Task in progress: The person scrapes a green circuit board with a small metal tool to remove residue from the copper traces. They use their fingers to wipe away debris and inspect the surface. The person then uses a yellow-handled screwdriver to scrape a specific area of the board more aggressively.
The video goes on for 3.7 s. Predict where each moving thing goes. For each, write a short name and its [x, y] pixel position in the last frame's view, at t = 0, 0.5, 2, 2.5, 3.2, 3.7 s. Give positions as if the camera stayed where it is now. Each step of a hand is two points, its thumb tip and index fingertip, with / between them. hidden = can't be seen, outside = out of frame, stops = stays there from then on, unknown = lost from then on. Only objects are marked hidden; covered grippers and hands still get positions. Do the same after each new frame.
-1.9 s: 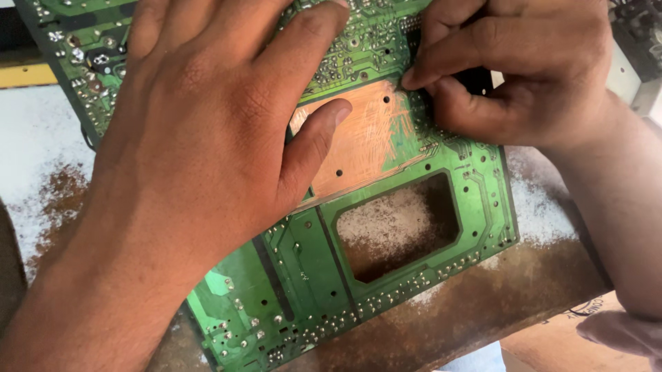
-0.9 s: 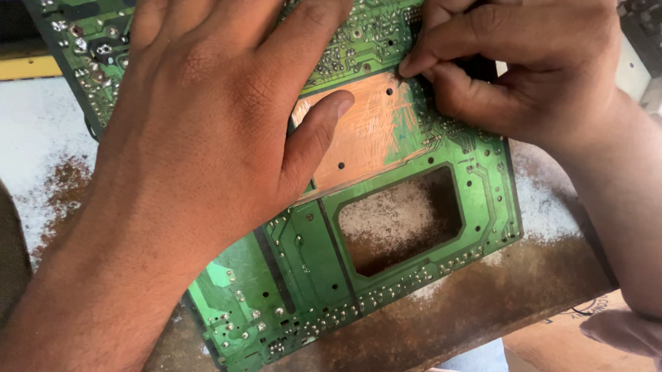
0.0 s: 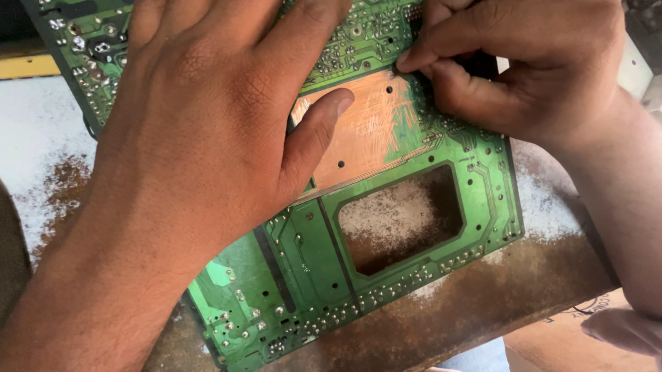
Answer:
right hand: [433, 52]/[420, 57] [433, 57]/[425, 63] [431, 61]/[432, 68] [441, 61]/[435, 64] [437, 65]/[434, 67] [437, 60]/[426, 53]

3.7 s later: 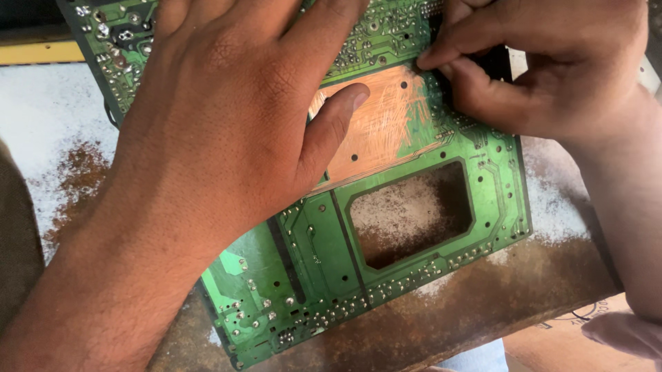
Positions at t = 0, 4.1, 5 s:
small metal scraper blade: [443, 68] [443, 82] [458, 86]
left hand: [348, 99]/outside [374, 106]/outside [340, 71]/[357, 1]
right hand: [450, 53]/[440, 46] [437, 92]/[443, 77] [448, 98]/[444, 83]

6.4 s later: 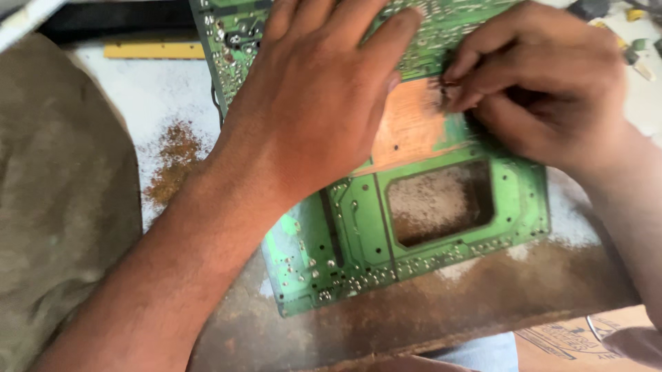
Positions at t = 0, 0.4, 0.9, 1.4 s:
small metal scraper blade: [449, 93] [469, 119] [466, 139] [455, 65]
left hand: [383, 69]/[405, 16] [411, 86]/[443, 20] [455, 9]/outside [373, 128]/outside
right hand: [479, 82]/[461, 94] [480, 120]/[480, 107] [469, 145]/[468, 136] [467, 75]/[468, 48]

